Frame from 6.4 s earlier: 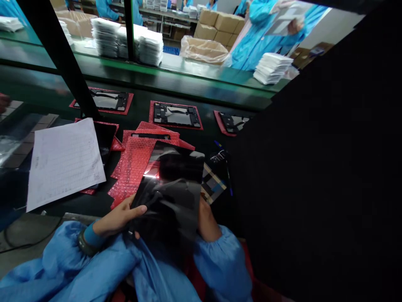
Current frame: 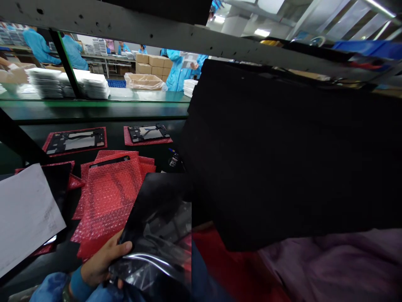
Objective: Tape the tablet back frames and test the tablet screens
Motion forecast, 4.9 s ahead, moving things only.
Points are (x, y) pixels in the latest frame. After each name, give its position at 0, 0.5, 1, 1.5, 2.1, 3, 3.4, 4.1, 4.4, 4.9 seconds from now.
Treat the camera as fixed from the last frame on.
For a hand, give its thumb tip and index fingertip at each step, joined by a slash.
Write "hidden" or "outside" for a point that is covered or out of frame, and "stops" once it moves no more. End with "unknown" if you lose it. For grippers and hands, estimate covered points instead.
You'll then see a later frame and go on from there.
black tablet screen assembly: (158, 239) (139, 222) (124, 208) (129, 205) (135, 198) (136, 195) (130, 188) stops
blue pen: hidden (172, 191) (163, 190) (165, 190) (173, 183) (168, 212) (142, 241) (149, 235) (143, 239) (143, 243)

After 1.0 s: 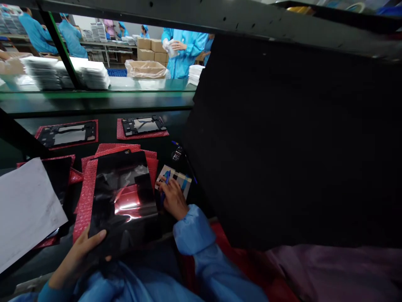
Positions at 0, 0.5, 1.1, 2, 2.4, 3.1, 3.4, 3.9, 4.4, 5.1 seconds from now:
black tablet screen assembly: (124, 204) (129, 201) (136, 194) (137, 192) (130, 184) (132, 185) (131, 185) (131, 185) (140, 185) (154, 186)
blue pen: (166, 185) (167, 186) (175, 179) (169, 211) (143, 239) (150, 234) (143, 236) (144, 241) (190, 214) (207, 215)
left hand: (111, 229)/(109, 237) (117, 228)/(119, 228) (127, 238)/(130, 226) (117, 233)/(132, 225) (114, 217)/(129, 211) (117, 224)/(128, 216) (123, 220)/(129, 215) (125, 222)/(127, 223) (123, 234)/(139, 216) (136, 228)/(151, 222)
right hand: (165, 193)/(157, 193) (163, 188)/(161, 189) (165, 176)/(171, 176) (151, 212)/(157, 212) (122, 256)/(127, 244) (123, 249)/(132, 239) (120, 250)/(123, 248) (121, 256)/(125, 252) (184, 200)/(182, 200) (200, 193)/(185, 190)

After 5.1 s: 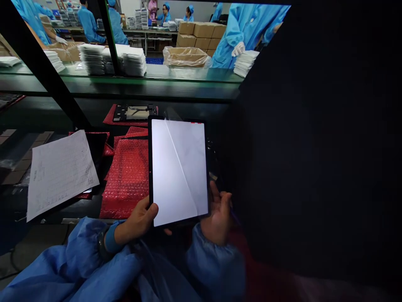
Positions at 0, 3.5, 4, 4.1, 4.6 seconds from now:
black tablet screen assembly: (179, 172) (204, 239) stops
blue pen: (234, 215) (260, 298) (257, 293) stops
left hand: (159, 203)/(171, 204) (191, 296)/(200, 287) (193, 290)/(202, 278) (193, 288)/(200, 276) (189, 282)/(197, 272)
right hand: (230, 190)/(211, 184) (249, 263)/(231, 251) (250, 264)/(228, 247) stops

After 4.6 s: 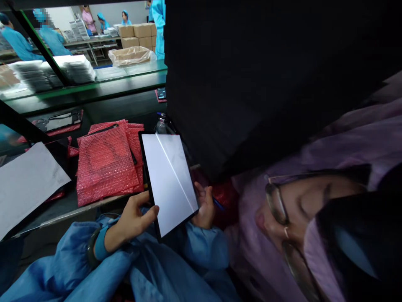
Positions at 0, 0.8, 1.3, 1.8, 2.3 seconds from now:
blue pen: (217, 203) (218, 205) (217, 204) (216, 204) (217, 191)
left hand: (159, 205)/(166, 199) (160, 202)/(157, 208) (159, 200)/(157, 207) (156, 202)/(163, 200) (164, 211)/(172, 208)
right hand: (209, 186)/(195, 184) (212, 187)/(197, 184) (211, 187)/(196, 184) (210, 187)/(196, 185) (213, 178)/(206, 180)

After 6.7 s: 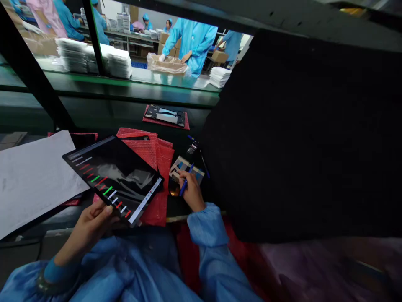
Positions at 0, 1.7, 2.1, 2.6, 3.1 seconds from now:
black tablet screen assembly: (114, 177) (179, 153) (124, 174) stops
blue pen: (187, 180) hidden (203, 181) stops
left hand: (115, 205)/(120, 198) (115, 184)/(119, 176) (93, 173)/(110, 169) (113, 181)/(113, 173) (114, 182)/(113, 173)
right hand: (181, 178)/(178, 176) (177, 187)/(173, 173) (138, 204)/(126, 190) (159, 186)/(159, 183) (167, 185)/(162, 184)

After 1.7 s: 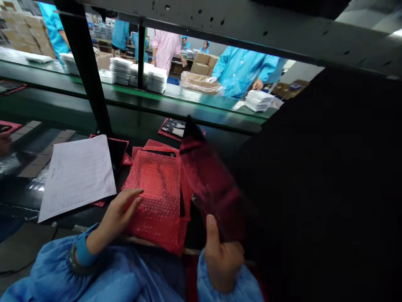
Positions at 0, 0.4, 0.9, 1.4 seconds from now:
black tablet screen assembly: (212, 185) (152, 192) (148, 191) (148, 191)
left hand: (141, 199)/(145, 191) (126, 184)/(138, 182) (140, 196)/(139, 185) (140, 196)/(138, 185)
right hand: (206, 222)/(202, 205) (160, 228)/(153, 211) (181, 211)/(181, 207) (190, 213)/(184, 209)

